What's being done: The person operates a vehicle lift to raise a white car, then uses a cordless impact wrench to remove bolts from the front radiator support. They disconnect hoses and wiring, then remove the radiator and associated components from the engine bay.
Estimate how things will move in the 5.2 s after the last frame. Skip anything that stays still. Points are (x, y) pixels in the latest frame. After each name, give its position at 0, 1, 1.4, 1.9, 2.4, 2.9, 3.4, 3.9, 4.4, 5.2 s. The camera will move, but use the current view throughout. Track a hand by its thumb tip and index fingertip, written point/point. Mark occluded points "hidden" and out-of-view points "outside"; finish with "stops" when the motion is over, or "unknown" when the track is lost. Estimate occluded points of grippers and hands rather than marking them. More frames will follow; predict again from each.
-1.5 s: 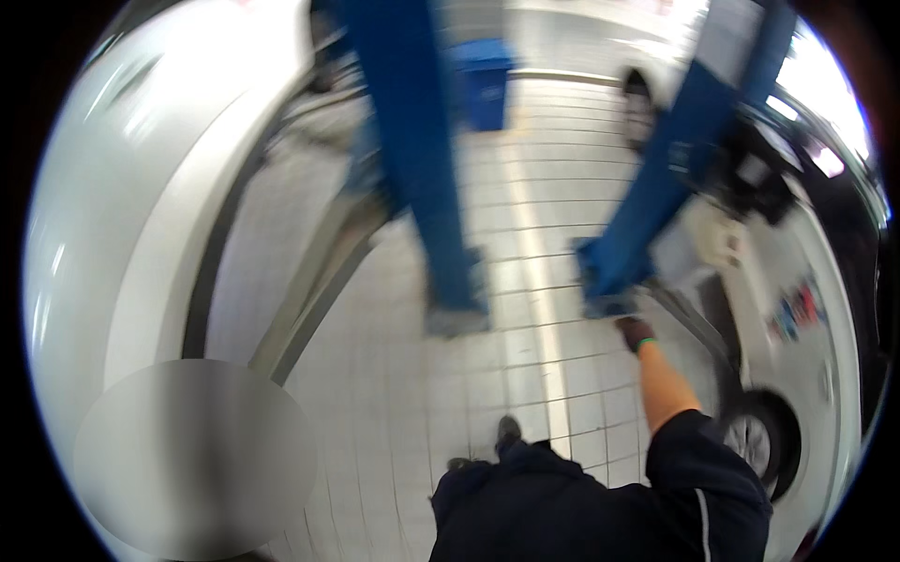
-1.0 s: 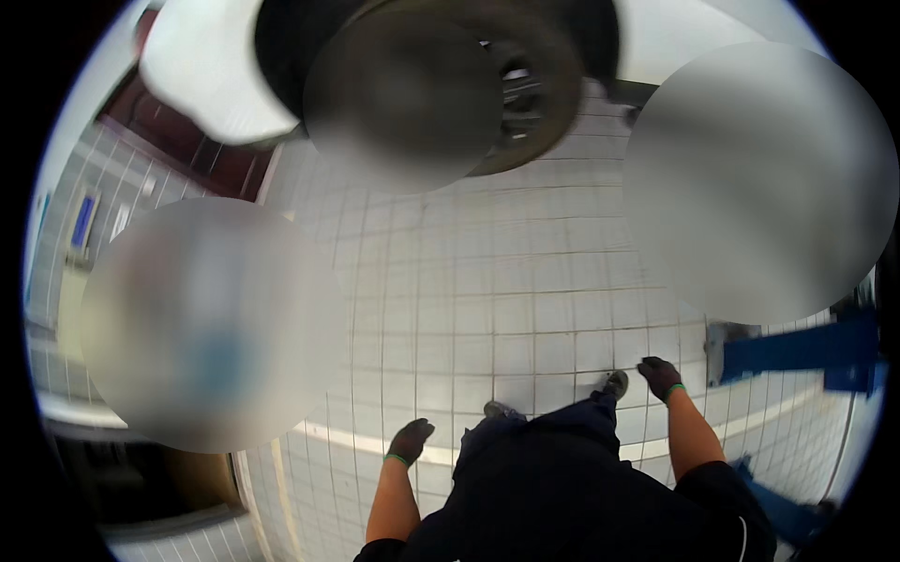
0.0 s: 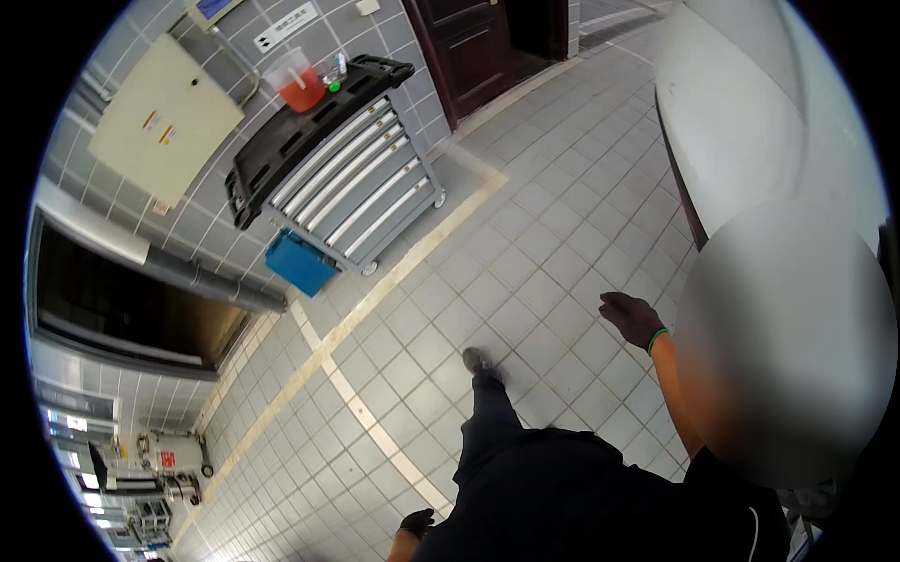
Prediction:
left hand: (435, 508)/(433, 507) (445, 175)/(446, 186) (484, 93)/(483, 99) (580, 24)/(577, 27) (626, 49)/(620, 53) (714, 40)/(712, 41) unknown
right hand: (605, 312)/(607, 302) (583, 99)/(589, 107) (614, 109)/(622, 119) (646, 123)/(650, 136) (710, 63)/(713, 72) (712, 106)/(711, 117) (802, 108)/(804, 116) (779, 134)/(777, 139) (853, 187)/(851, 195) (834, 196)/(832, 199)

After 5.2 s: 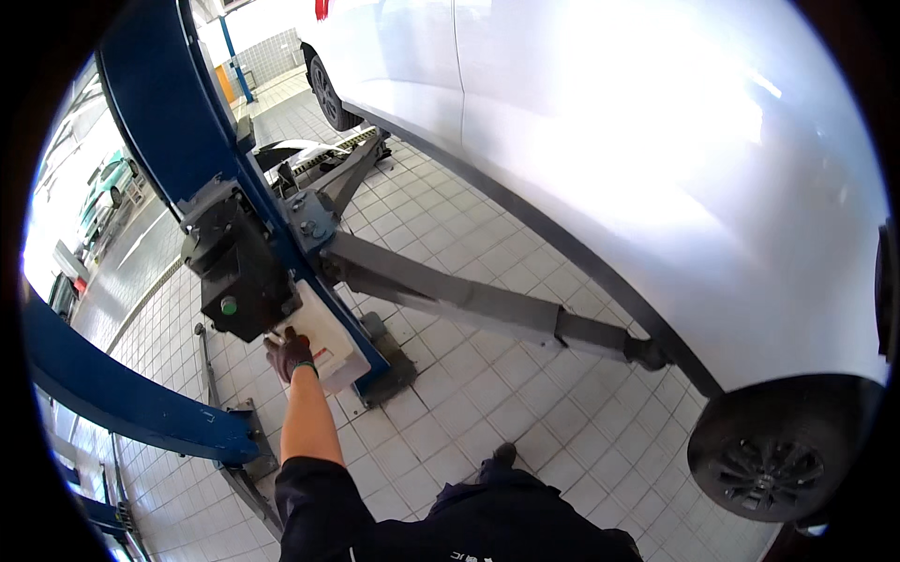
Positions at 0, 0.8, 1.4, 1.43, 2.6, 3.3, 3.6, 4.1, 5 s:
right hand: (601, 527)/(598, 521) (587, 477)/(579, 477) (582, 422)/(580, 422) (581, 422)/(578, 422) (580, 442)/(579, 441) (581, 439)/(578, 440) (581, 442)/(578, 441) (583, 437)/(577, 434) (577, 436)/(571, 435)

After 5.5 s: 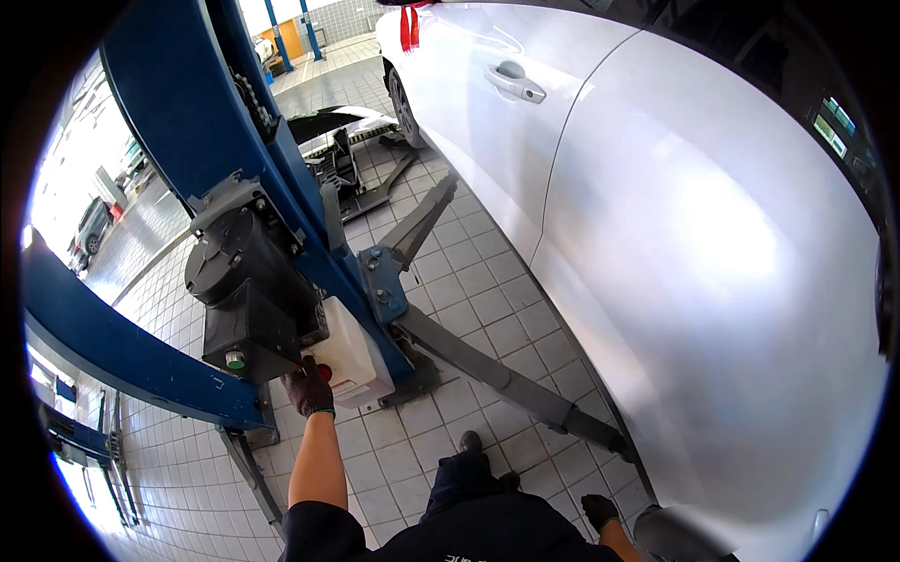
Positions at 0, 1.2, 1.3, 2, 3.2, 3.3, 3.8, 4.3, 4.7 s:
lift lowering lever with black knob: (301, 370) (301, 359) (301, 358) (298, 354) (293, 341) (293, 340) (289, 336) stops
left hand: (309, 355)/(295, 351) (309, 345)/(296, 343) (309, 344)/(296, 342) (306, 340)/(293, 339) (303, 329)/(291, 330) (303, 328)/(291, 329) (299, 324)/(286, 324) (292, 325)/(277, 321) (300, 322)/(286, 318)
right hand: (585, 506)/(581, 503) (590, 504)/(585, 499) (590, 503)/(585, 498) (584, 502)/(578, 497) (579, 498)/(575, 492) (580, 498)/(575, 493) (579, 496)/(576, 491) (583, 489)/(581, 486) (586, 501)/(586, 496)

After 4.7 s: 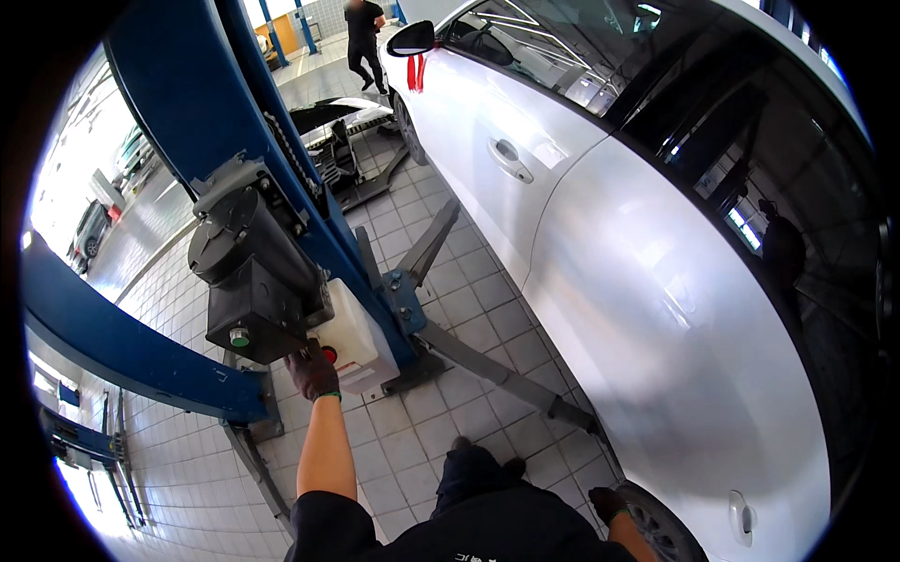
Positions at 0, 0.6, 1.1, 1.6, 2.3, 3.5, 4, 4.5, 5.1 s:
lift lowering lever with black knob: (305, 351) (305, 355) (307, 357) (321, 378) (321, 378) hidden hidden hidden hidden
left hand: (313, 340)/(298, 336) (320, 342)/(302, 335) (323, 343)/(310, 336) (328, 416)/(322, 405) (336, 556)/(341, 559) (227, 361)/(231, 361) (211, 322)/(215, 321) (201, 271)/(203, 278) (189, 237)/(191, 243)
right hand: (588, 500)/(588, 495) (572, 490)/(577, 485) (558, 508)/(558, 502) (559, 458)/(565, 456) (342, 371)/(361, 331) (416, 393)/(433, 394) (317, 396)/(330, 401) (307, 235)/(318, 238) (240, 187)/(249, 190)

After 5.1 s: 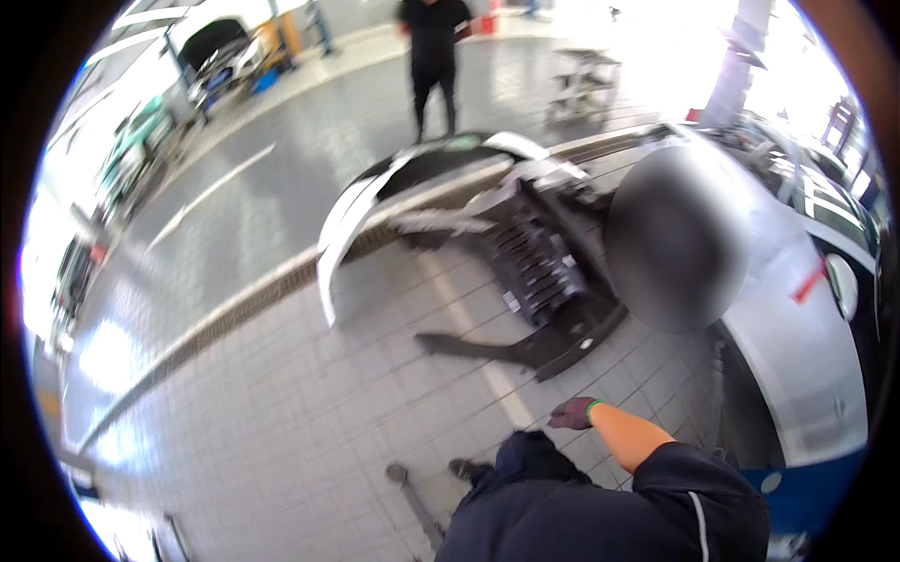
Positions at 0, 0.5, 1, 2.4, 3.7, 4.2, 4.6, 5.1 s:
left hand: (392, 512)/(388, 512) (274, 435)/(275, 441) (244, 368)/(248, 379) (284, 108)/(284, 113) (442, 15)/(446, 15) (444, 61)/(446, 65) (507, 44)/(507, 44) (550, 38)/(552, 38)
right hand: (554, 413)/(557, 405) (450, 334)/(466, 333) (304, 217)/(313, 221) (323, 135)/(324, 144) (420, 86)/(419, 94) (499, 68)/(500, 74) (510, 74)/(511, 80) (544, 79)/(544, 84)

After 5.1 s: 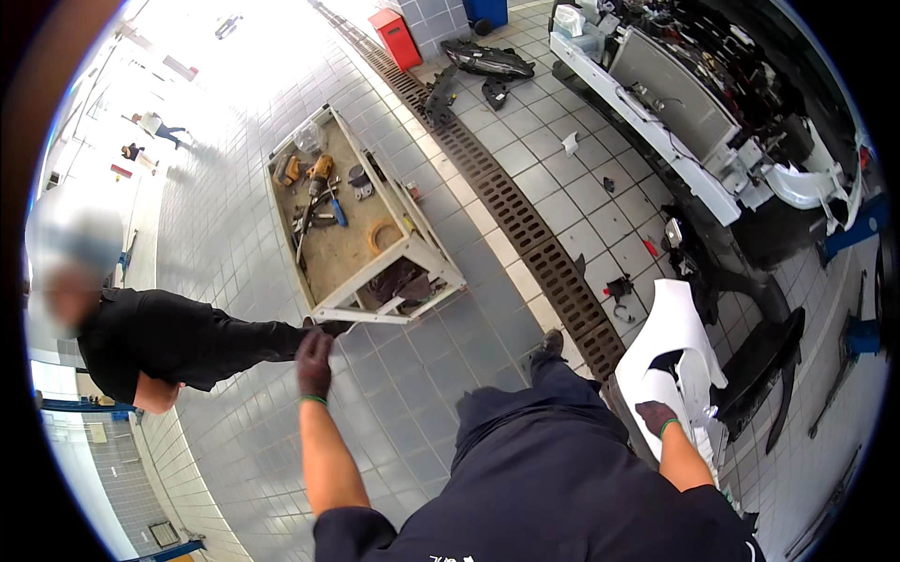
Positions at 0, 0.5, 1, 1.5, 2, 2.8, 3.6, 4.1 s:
hex key set in black holder: (360, 180) (360, 180) (355, 188) (401, 125) (462, 124) (370, 219) hidden hidden
left hand: (319, 344)/(311, 331) (357, 222)/(334, 213) (359, 190)/(349, 175) (406, 122)/(403, 117) (467, 129)/(474, 129) (368, 217)/(371, 226) (452, 141)/(448, 144) (461, 141)/(456, 149)
right hand: (639, 404)/(641, 401) (660, 241)/(661, 248) (613, 266)/(623, 273) (473, 130)/(495, 129) (470, 119)/(479, 132) (586, 196)/(595, 204) (645, 201)/(650, 212) (652, 224)/(654, 223)

